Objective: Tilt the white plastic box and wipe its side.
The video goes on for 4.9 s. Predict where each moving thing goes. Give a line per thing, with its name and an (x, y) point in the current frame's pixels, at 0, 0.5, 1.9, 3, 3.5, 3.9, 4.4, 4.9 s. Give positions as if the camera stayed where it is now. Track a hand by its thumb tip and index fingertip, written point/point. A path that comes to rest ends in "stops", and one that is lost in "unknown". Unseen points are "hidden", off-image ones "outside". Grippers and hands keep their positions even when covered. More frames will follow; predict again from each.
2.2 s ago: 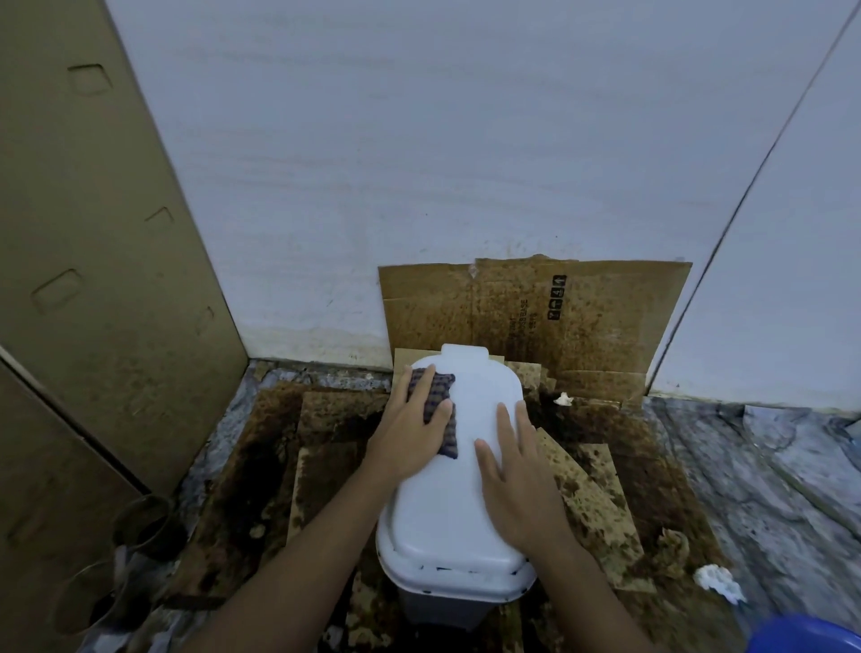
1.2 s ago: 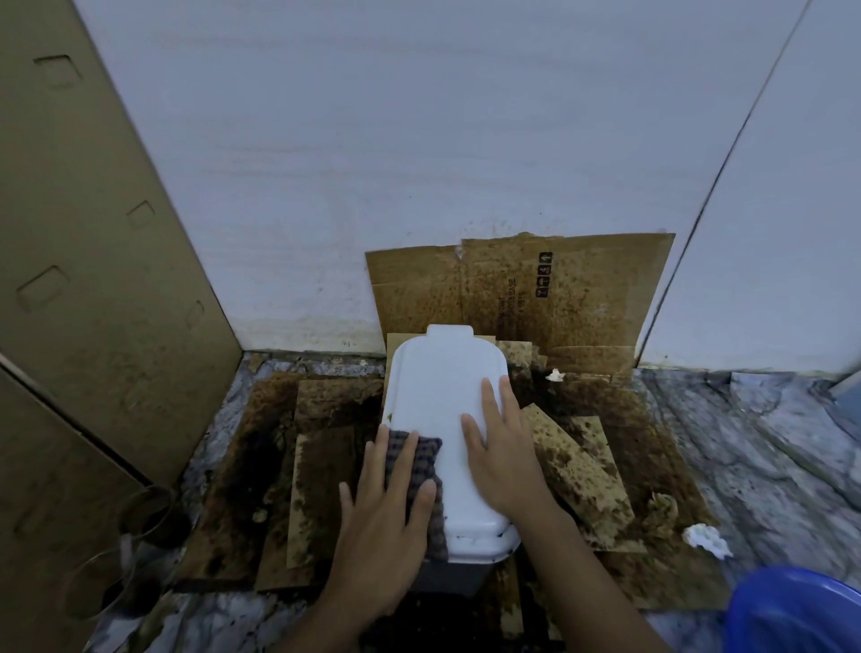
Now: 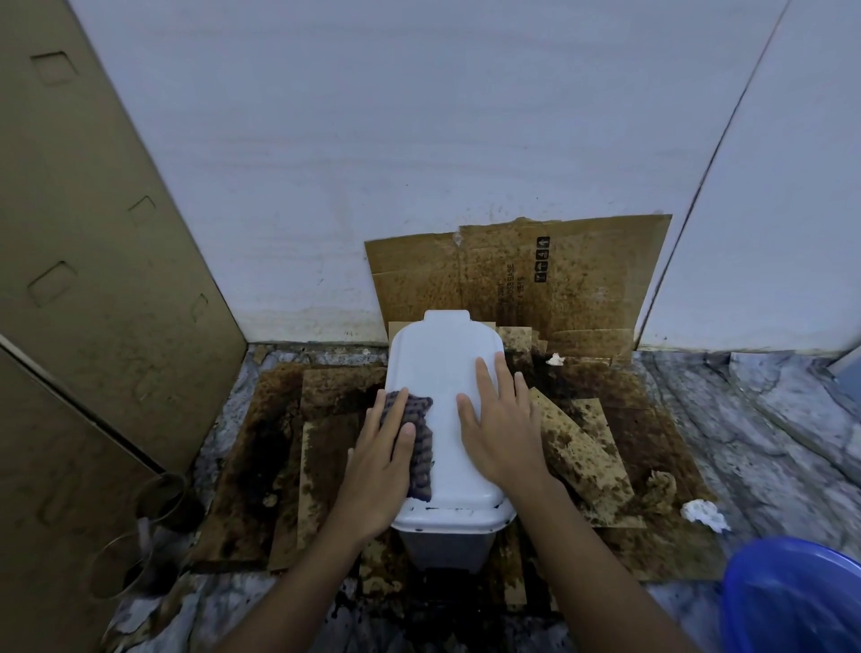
white plastic lidded box: (447, 434) (444, 432) (503, 430) (515, 427) stops
purple checkered cloth: (409, 444) (394, 454) (490, 459) (487, 366) (503, 470) (492, 382) (490, 345) (500, 439)
left hand: (413, 421)/(407, 385) (386, 431)/(378, 398) (491, 436)/(473, 396) (485, 356)/(479, 329) (499, 448)/(485, 405) (492, 363)/(482, 336) (490, 332)/(483, 311) (501, 419)/(487, 381)
right hand: (461, 394)/(481, 357) (425, 398)/(440, 359) (523, 401)/(536, 363) (530, 402)/(543, 363) (536, 404)/(548, 366) stops

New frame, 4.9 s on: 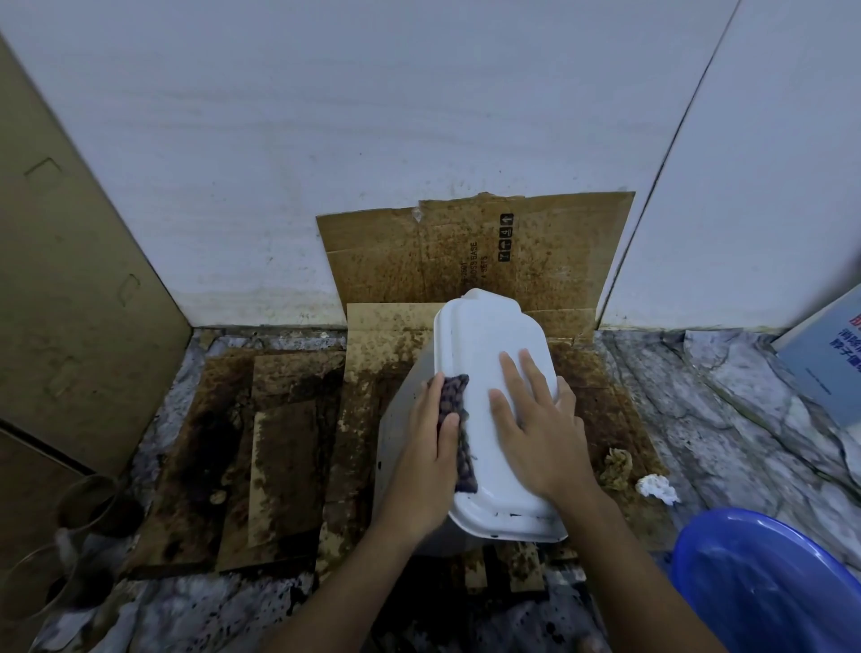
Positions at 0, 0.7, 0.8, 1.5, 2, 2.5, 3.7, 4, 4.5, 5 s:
white plastic lidded box: (474, 420) (480, 426) (480, 427) (484, 439) stops
purple checkered cloth: (455, 431) (466, 452) (464, 453) (503, 467) (485, 473) (418, 496) (486, 470) (414, 494) (435, 487) (509, 466)
left hand: (455, 410)/(442, 369) (463, 432)/(453, 393) (463, 434)/(454, 395) (501, 447)/(484, 409) (482, 456)/(476, 420) (413, 479)/(407, 454) (479, 454)/(472, 417) (414, 476)/(406, 451) (439, 470)/(430, 439) (511, 445)/(500, 405)
right hand: (494, 391)/(506, 351) (488, 385)/(511, 347) (487, 388)/(514, 346) (528, 399)/(550, 353) (536, 400)/(558, 355) (530, 399)/(553, 354) (546, 402)/(564, 357) (538, 402)/(557, 356) stops

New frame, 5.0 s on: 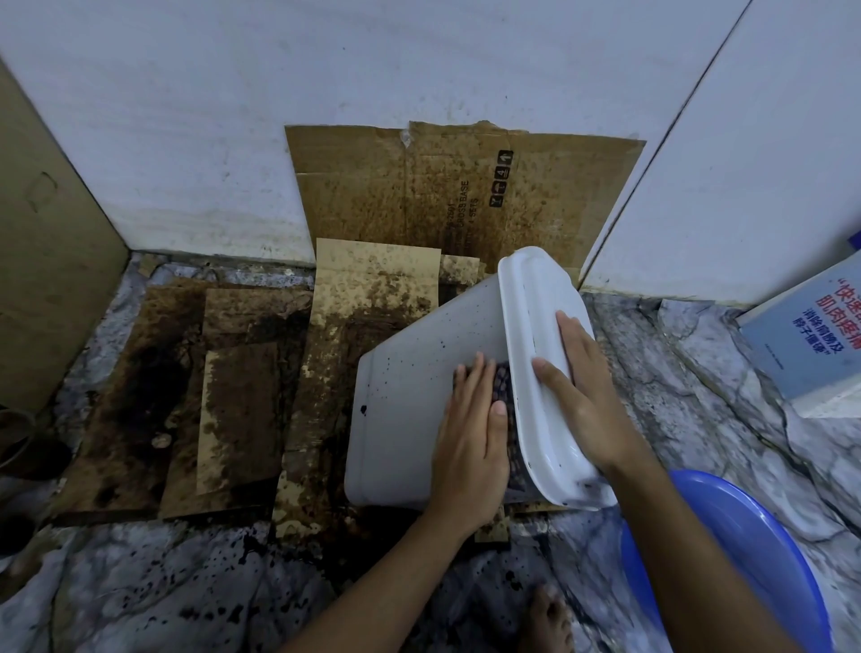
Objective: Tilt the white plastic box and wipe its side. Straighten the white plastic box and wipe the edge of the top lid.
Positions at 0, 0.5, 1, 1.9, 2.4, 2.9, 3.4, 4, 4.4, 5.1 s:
purple checkered cloth: (498, 424) (492, 333) (457, 339) (444, 346) (470, 320) (379, 374) (421, 353) (473, 354) (466, 340) (505, 344)
left hand: (502, 402)/(492, 359) (493, 312)/(481, 285) (457, 318)/(448, 295) (450, 325)/(443, 301) (469, 303)/(467, 281) (377, 363)/(368, 350) (421, 337)/(413, 316) (474, 336)/(468, 306) (458, 318)/(464, 289) (496, 305)/(517, 285)
right hand: (538, 356)/(563, 306) (542, 357)/(565, 308) (547, 360)/(569, 311) (542, 358)/(566, 309) (546, 358)/(569, 309) (539, 356)/(562, 308) (537, 355)/(562, 306) (534, 354)/(557, 307) (522, 343)/(541, 302) (513, 342)/(516, 305)

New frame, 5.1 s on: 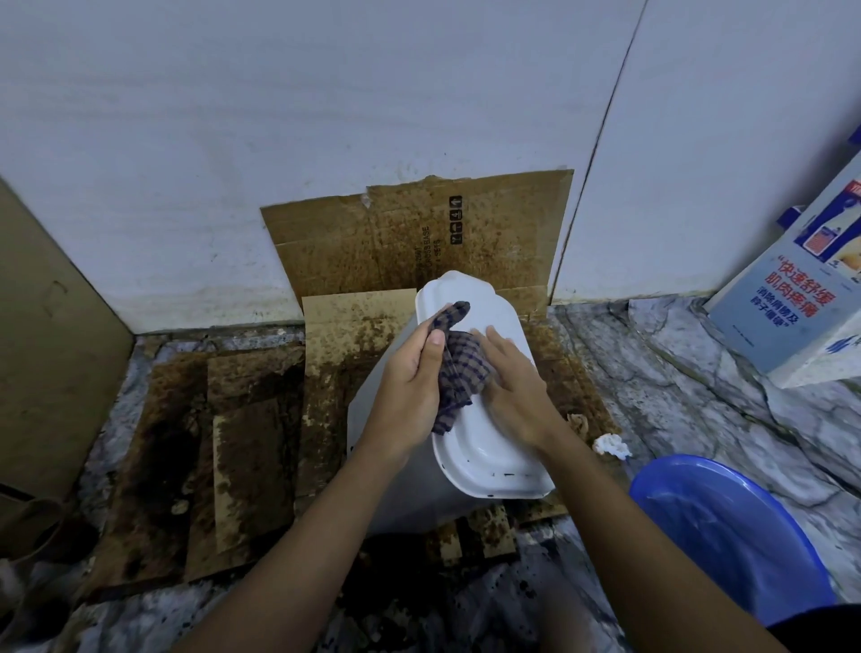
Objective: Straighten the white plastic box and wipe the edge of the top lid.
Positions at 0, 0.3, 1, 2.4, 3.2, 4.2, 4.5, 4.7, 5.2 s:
white plastic lidded box: (452, 404) (449, 406) (431, 409) (365, 415) (365, 417) (318, 426) (325, 461) (326, 467) (311, 491)
purple checkered cloth: (456, 366) (447, 376) (397, 378) (342, 420) (350, 418) (357, 416) (358, 434) (361, 445) (350, 477)
left hand: (441, 336)/(459, 316) (431, 361)/(441, 329) (402, 356)/(393, 326) (337, 395)/(327, 367) (302, 367)/(272, 358) (303, 421)/(298, 431) (311, 448)/(299, 454) (323, 452)/(272, 460) (296, 479)/(210, 450)
right hand: (471, 363)/(471, 331) (462, 365)/(467, 360) (436, 373)/(424, 344) (394, 381)/(383, 353) (363, 420)/(382, 377) (363, 406)/(348, 363) (363, 420)/(346, 387) (366, 434)/(348, 397) (357, 463)/(354, 436)

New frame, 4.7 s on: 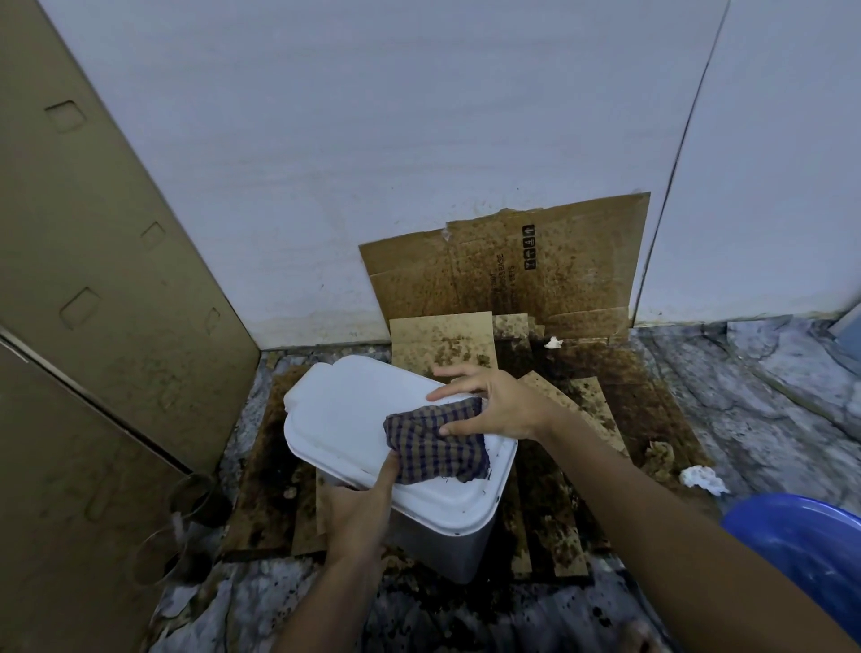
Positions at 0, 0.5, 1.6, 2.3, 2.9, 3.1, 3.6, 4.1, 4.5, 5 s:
white plastic lidded box: (408, 458) (395, 475) (394, 457) (372, 447) (370, 440) stops
purple checkered cloth: (436, 442) (426, 466) (445, 432) (415, 411) (415, 423) (420, 415) (438, 395) (419, 416) (435, 386) (422, 401)
left hand: (406, 444)/(365, 451) (384, 464)/(321, 437) (417, 376)/(440, 370) (392, 366)/(403, 352) (401, 376)/(398, 351) (404, 382)/(398, 351) (410, 375)/(402, 350) (405, 362)/(397, 342) stops
right hand: (440, 432)/(426, 401) (432, 455)/(430, 433) (473, 431)/(461, 403) (411, 403)/(442, 366) (418, 425)/(456, 388) (426, 409)/(460, 377) (445, 392)/(469, 367) (425, 416)/(459, 380) (444, 384)/(465, 356) (419, 396)/(451, 368)

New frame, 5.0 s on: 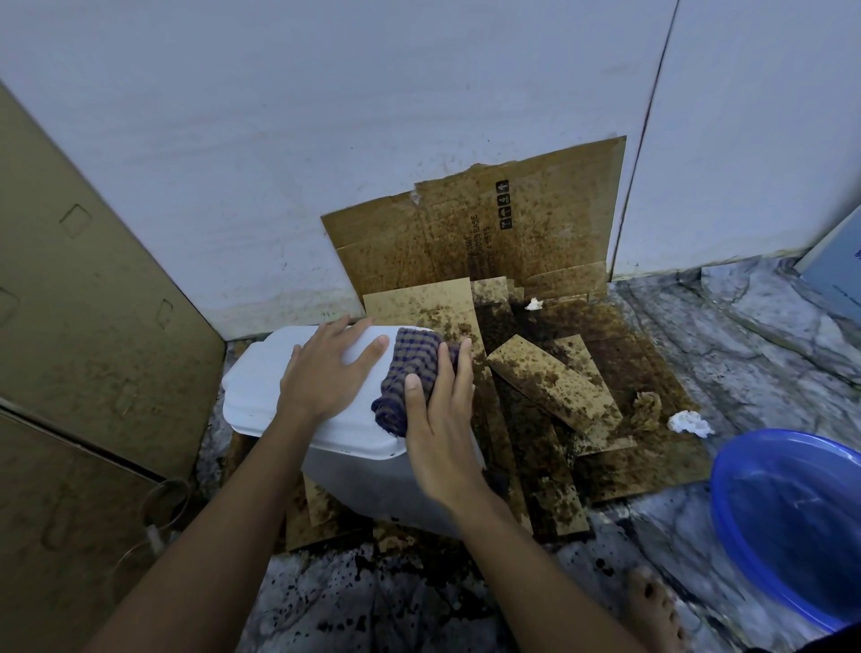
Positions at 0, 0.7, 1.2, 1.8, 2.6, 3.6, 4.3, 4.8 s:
purple checkered cloth: (413, 378) (405, 383) (410, 391) (406, 424) (377, 413) (435, 446) (370, 384) (428, 434)
left hand: (381, 336)/(369, 317) (378, 331)/(387, 321) (377, 352)/(373, 320) (366, 353)/(366, 318) (364, 358)/(352, 311) (363, 355)/(357, 313) (359, 353)/(351, 310) (357, 349)/(348, 309)
right hand: (410, 373)/(440, 339) (413, 375)/(441, 335) (416, 385)/(440, 349) (414, 407)/(428, 371) (382, 396)/(405, 361) (442, 432)/(445, 407) (381, 370)/(388, 338) (438, 421)/(438, 402)

